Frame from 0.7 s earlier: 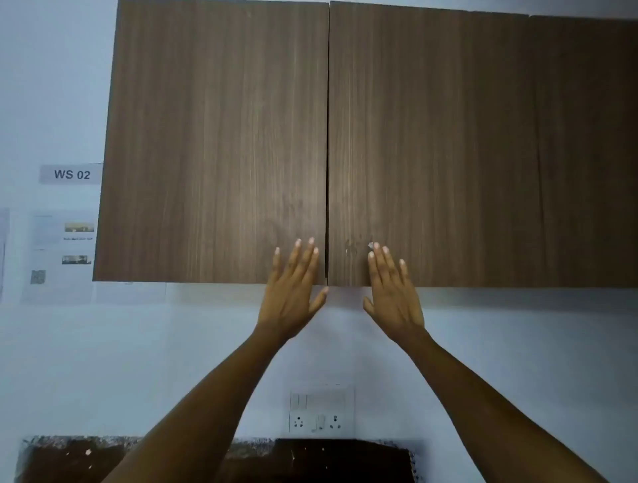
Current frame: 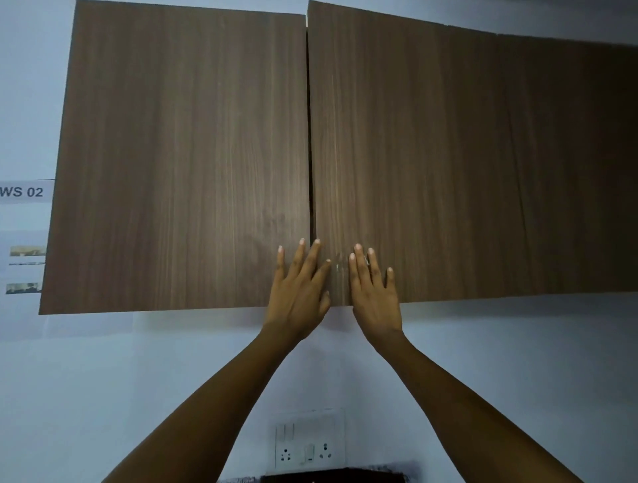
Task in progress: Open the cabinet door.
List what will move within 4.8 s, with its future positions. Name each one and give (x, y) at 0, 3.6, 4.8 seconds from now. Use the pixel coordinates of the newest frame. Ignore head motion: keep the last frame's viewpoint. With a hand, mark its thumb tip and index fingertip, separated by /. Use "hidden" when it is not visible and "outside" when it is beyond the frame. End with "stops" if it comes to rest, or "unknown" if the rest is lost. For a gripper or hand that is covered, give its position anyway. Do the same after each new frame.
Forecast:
right wooden cabinet door: (414, 161) outside outside
left hand: (331, 287)/(329, 253) outside (316, 285)/(290, 249)
right hand: (359, 301)/(359, 252) outside (302, 245)/(317, 232)

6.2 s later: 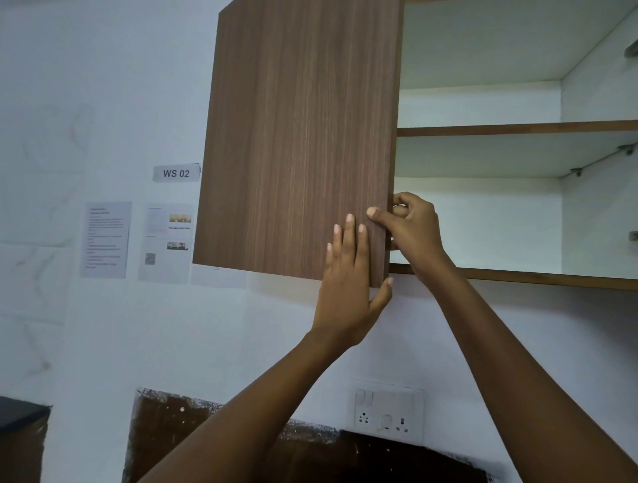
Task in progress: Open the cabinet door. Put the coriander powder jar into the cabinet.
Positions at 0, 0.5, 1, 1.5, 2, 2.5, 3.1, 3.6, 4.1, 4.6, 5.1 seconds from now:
left wooden cabinet door: (299, 134) (215, 101) (27, 59) outside outside outside hidden hidden hidden hidden hidden
left hand: (389, 271)/(361, 221) (329, 270)/(296, 206) (113, 267)/(85, 177) outside outside outside outside outside outside outside outside
right hand: (370, 205)/(376, 203) (304, 179)/(322, 176) (118, 141)/(143, 140) outside outside outside outside outside outside outside outside

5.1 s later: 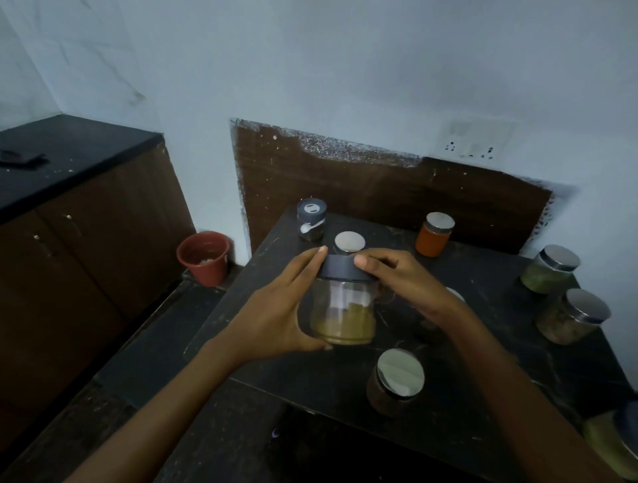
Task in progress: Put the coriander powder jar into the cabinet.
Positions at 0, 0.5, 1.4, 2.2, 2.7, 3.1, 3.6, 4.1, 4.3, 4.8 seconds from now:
coriander powder jar with grey lid: (345, 299) (368, 297) (365, 290) (365, 276) (364, 276) (366, 281) (366, 281) (347, 223) (337, 145) outside
left hand: (337, 346)/(327, 240) (358, 348)/(346, 245) (360, 340)/(341, 239) (355, 322)/(336, 231) (357, 320)/(338, 231) (364, 330)/(341, 233) (361, 329)/(338, 234) (341, 276)/(330, 174) (338, 210)/(326, 93) outside
right hand: (356, 258)/(343, 257) (370, 354)/(381, 245) (369, 338)/(369, 238) (369, 329)/(378, 227) (366, 326)/(371, 227) (367, 330)/(367, 232) (365, 328)/(370, 232) (359, 281)/(370, 173) (353, 216)/(371, 95) outside

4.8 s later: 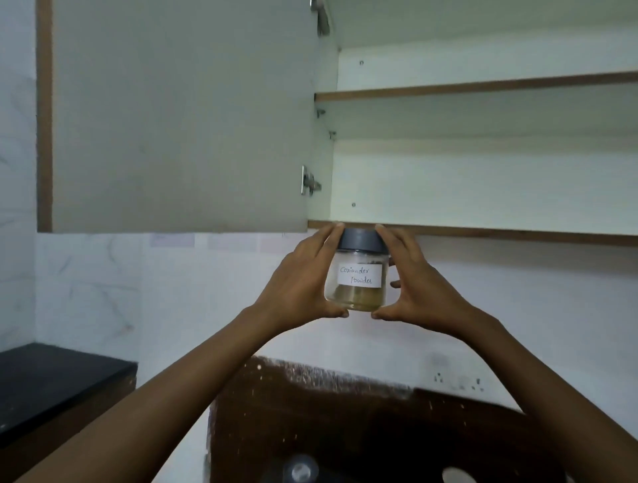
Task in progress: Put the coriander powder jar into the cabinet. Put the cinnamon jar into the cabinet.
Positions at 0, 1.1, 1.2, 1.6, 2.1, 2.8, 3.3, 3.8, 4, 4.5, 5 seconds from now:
coriander powder jar with grey lid: (360, 269) (337, 197) (336, 197) (336, 196) (340, 201) stops
left hand: (352, 312)/(341, 220) (346, 229)/(330, 193) (346, 231)/(329, 196) (346, 244)/(326, 209) (359, 295)/(355, 254) outside outside outside outside outside outside
right hand: (370, 316)/(375, 224) (335, 219)/(343, 170) (332, 216)/(342, 171) (327, 215)/(350, 169) (361, 285)/(376, 243) outside outside outside outside outside outside

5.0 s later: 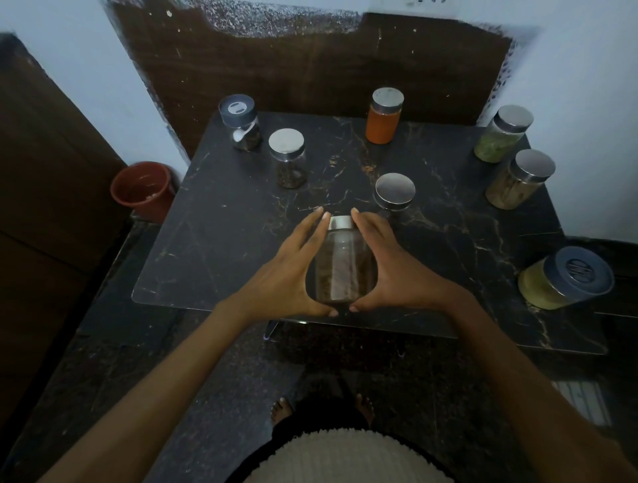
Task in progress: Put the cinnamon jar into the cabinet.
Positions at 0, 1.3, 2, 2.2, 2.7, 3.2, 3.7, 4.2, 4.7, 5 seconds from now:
cinnamon jar with steel lid: (343, 260) (347, 257) (348, 255) (350, 252) (344, 248) (302, 131) outside hidden hidden outside
left hand: (344, 312)/(330, 209) (348, 314)/(323, 206) (352, 315)/(328, 199) (350, 306)/(329, 200) (335, 304)/(323, 187) (291, 203)/(274, 33) unknown
right hand: (346, 312)/(350, 207) (362, 315)/(360, 199) (361, 311)/(359, 203) (361, 311)/(362, 197) (356, 308)/(369, 183) (312, 207)/(324, 33) unknown

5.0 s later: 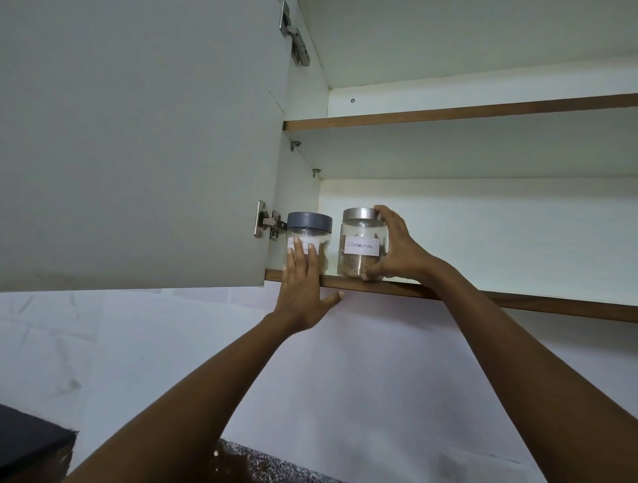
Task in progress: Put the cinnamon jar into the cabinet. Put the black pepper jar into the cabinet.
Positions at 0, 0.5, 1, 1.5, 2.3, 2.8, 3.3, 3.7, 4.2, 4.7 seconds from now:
cinnamon jar with steel lid: (362, 244) (351, 244) (350, 257) (350, 257) hidden hidden hidden hidden hidden hidden
left hand: (343, 289)/(308, 240) (339, 304)/(309, 245) (354, 354)/(347, 291) outside unknown
right hand: (365, 276)/(373, 209) (347, 271)/(364, 209) (380, 352)/(400, 294) outside unknown

